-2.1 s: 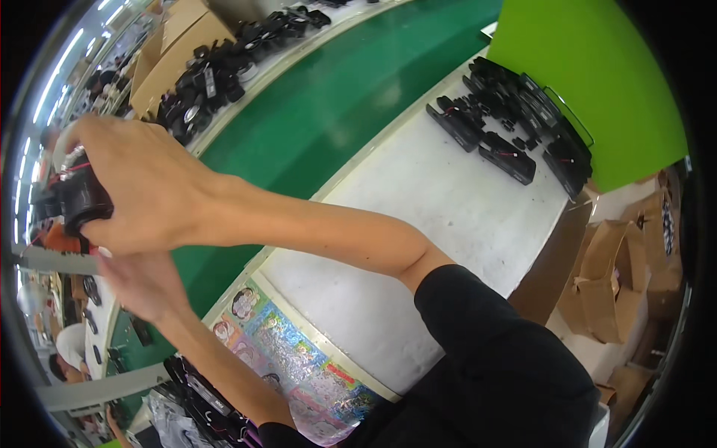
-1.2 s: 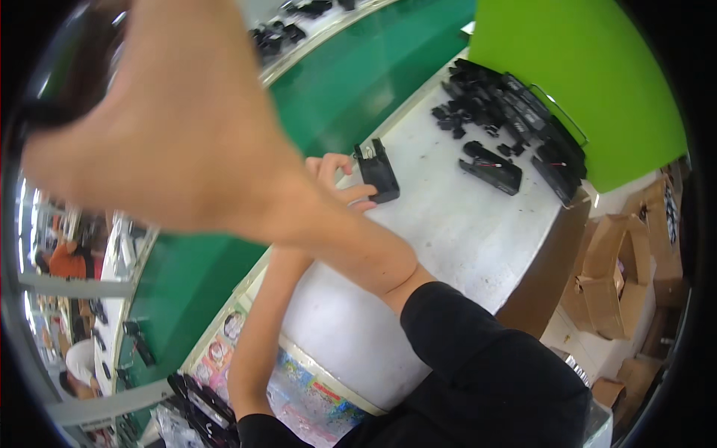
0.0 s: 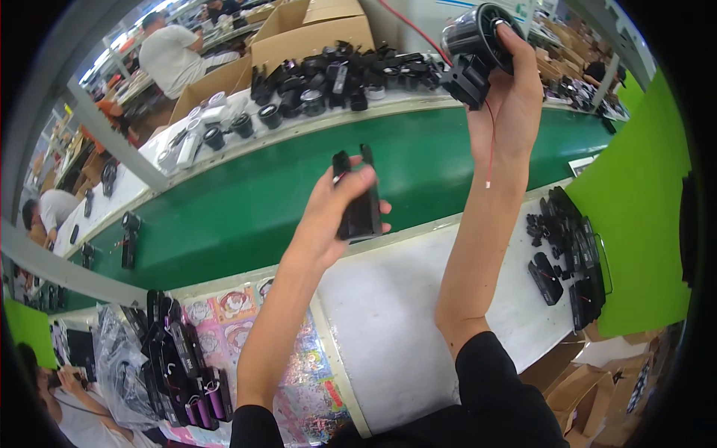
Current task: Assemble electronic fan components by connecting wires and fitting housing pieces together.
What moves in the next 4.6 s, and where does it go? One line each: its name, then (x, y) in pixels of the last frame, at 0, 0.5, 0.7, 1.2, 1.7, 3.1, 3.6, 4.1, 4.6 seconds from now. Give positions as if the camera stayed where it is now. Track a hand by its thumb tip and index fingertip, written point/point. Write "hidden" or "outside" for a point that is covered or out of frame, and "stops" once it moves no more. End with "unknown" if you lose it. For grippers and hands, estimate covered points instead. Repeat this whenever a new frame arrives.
round black fan head with red wires: (482, 39) (326, 88) (309, 97) (310, 100) (303, 103) (272, 102) (219, 106) (255, 105) (306, 141)
black fan handle housing: (357, 199) (342, 198) (339, 198) (329, 195) (324, 192) (306, 203) (279, 195) (295, 187) (319, 198)
left hand: (365, 167)/(361, 163) (325, 153)/(351, 152) (331, 149)/(351, 155) (328, 149)/(339, 145) (316, 146)/(330, 140) (303, 150)/(318, 140) (248, 136)/(270, 132) (285, 141)/(297, 136) (318, 163)/(327, 171)
right hand: (513, 33)/(491, 22) (328, 80)/(327, 73) (311, 88)/(310, 72) (313, 95)/(309, 71) (312, 97)/(302, 60) (254, 106)/(275, 49) (271, 173)/(258, 161) (274, 126)/(267, 108) (323, 76)/(331, 44)

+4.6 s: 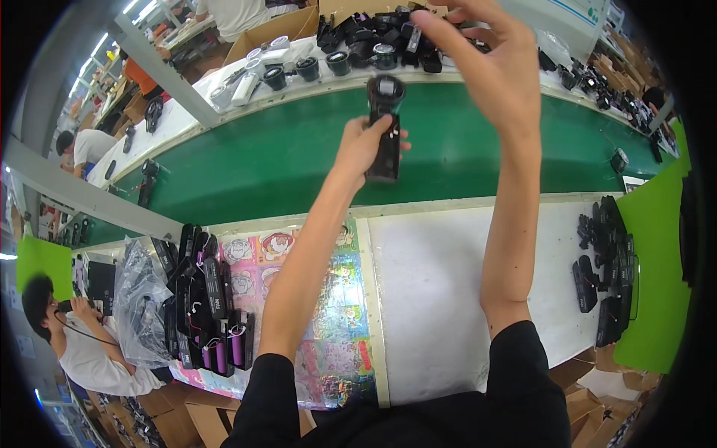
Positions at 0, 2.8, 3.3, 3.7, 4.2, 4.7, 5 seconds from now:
round black fan head with red wires: hidden hidden hidden hidden (605, 163) (605, 163) (590, 154)
small black hinge bracket: hidden hidden hidden (137, 289) (374, 102) (382, 54) (385, 31)
left hand: (390, 115)/(398, 126) (140, 294)/(136, 298) (133, 295)/(132, 297) (129, 288)/(134, 290) (350, 129)/(358, 125) (439, 161)/(440, 174) (429, 157)/(433, 171)

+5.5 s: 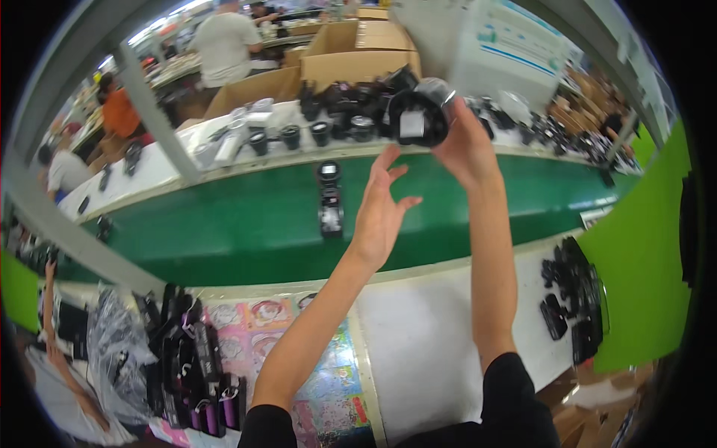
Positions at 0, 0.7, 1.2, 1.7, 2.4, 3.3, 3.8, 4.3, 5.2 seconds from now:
round black fan head with red wires: (419, 115) (335, 140) (344, 152) (364, 158) (340, 152) (385, 183) (389, 194) (356, 198) (516, 117)
small black hinge bracket: (401, 81) hidden hidden (398, 134) (392, 133) (406, 128) (382, 139) (341, 137) hidden
left hand: (374, 167)/(399, 150) (349, 144)/(312, 106) (332, 141)/(302, 113) (341, 145)/(327, 114) (309, 147)/(288, 117) (379, 161)/(373, 141) (398, 190)/(387, 147) (325, 144)/(343, 133) (468, 221)/(466, 206)
right hand: (459, 88)/(425, 88) (369, 160)/(377, 106) (351, 174)/(361, 113) (355, 177)/(373, 120) (343, 169)/(366, 147) (414, 152)/(411, 114) (395, 145)/(388, 120) (351, 145)/(428, 91) (445, 136)/(532, 79)

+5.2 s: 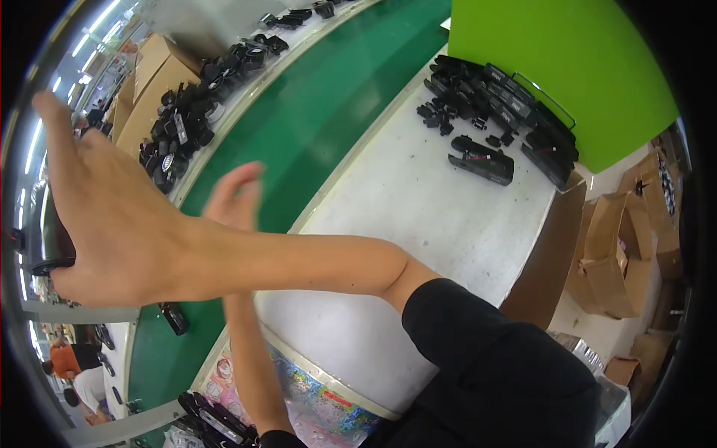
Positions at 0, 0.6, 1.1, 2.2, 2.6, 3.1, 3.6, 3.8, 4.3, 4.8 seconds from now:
black fan handle housing: (483, 161) (483, 161) (165, 197) (146, 264) (138, 275) (142, 278) (147, 271) (145, 273) (142, 266) (176, 238)
round black fan head with red wires: (45, 230) (61, 176) (90, 119) (92, 154) (96, 151) (92, 186) (97, 190) (95, 191) (99, 180) (129, 186)
small black hinge bracket: hidden hidden hidden (110, 210) (113, 210) (115, 229) (122, 232) (119, 234) (119, 225) (149, 207)
left hand: (255, 183)/(250, 167) (463, 175)/(465, 141) (135, 191)/(152, 163) (114, 227)/(144, 187) (109, 232)/(132, 194) (120, 226)/(134, 203) (130, 225)/(139, 199) (127, 222)/(134, 199) (117, 225)/(132, 195) (149, 205)/(165, 196)
right hand: (75, 265)/(71, 98) (106, 177)/(110, 111) unknown

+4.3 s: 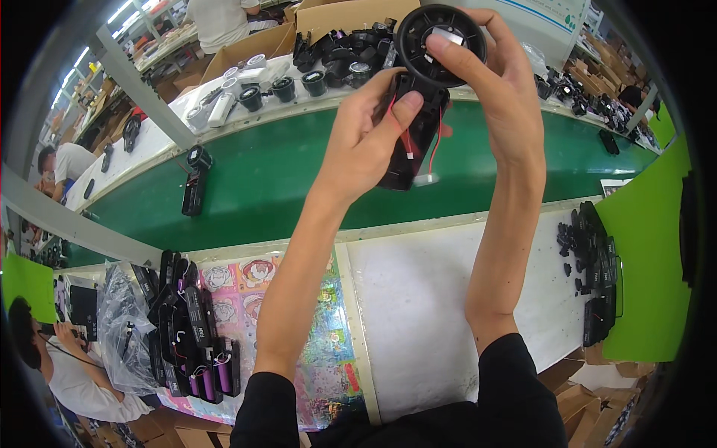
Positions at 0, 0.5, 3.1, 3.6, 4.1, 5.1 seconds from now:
black fan handle housing: (410, 142) (367, 139) (355, 157) stops
round black fan head with red wires: (440, 45) (358, 60) (352, 112) stops
small black hinge bracket: (421, 92) (363, 93) (354, 132) stops
small black hinge bracket: hidden hidden hidden (117, 329) (250, 126) (362, 25)
left hand: (426, 91)/(433, 85) (372, 93)/(382, 101) (127, 316)/(121, 308) (114, 332)/(111, 331) (225, 149)/(254, 109) (327, 46)/(328, 22)
right hand: (435, 41)/(437, 20) (389, 75)/(407, 56) unknown

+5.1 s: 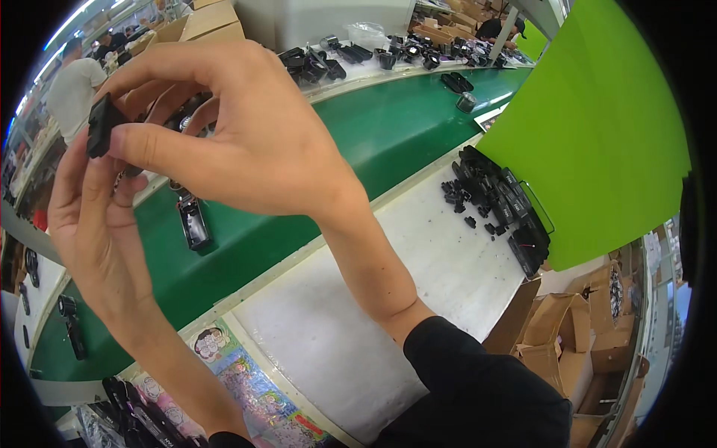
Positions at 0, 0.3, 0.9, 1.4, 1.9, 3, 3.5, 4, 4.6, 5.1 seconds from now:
small black hinge bracket: (106, 127) (131, 112) (350, 87) (365, 70) (378, 55) (181, 74) (194, 82) (235, 78) (187, 126) (158, 137)
round black fan head with red wires: (466, 102) (466, 102) (466, 102) (452, 103) (376, 59) (181, 121) (186, 133) (211, 169) (225, 188) (206, 195)
left hand: (96, 161)/(96, 127) (120, 148)/(129, 112) (344, 218)/(349, 214) (342, 227)/(348, 223) (336, 209)/(341, 203) (101, 142)/(150, 100) (124, 137)/(139, 110) (203, 166)/(185, 106) (170, 158)/(186, 122) (133, 161)/(170, 134)
right hand: (129, 144)/(131, 112) (134, 134)/(144, 92) (343, 71)/(342, 74) (452, 99)/(469, 92) (390, 46)/(396, 47) (158, 151)/(173, 65) (170, 161)/(172, 66) (239, 102)/(230, 47) (201, 139)/(189, 90) (167, 144)/(163, 118)

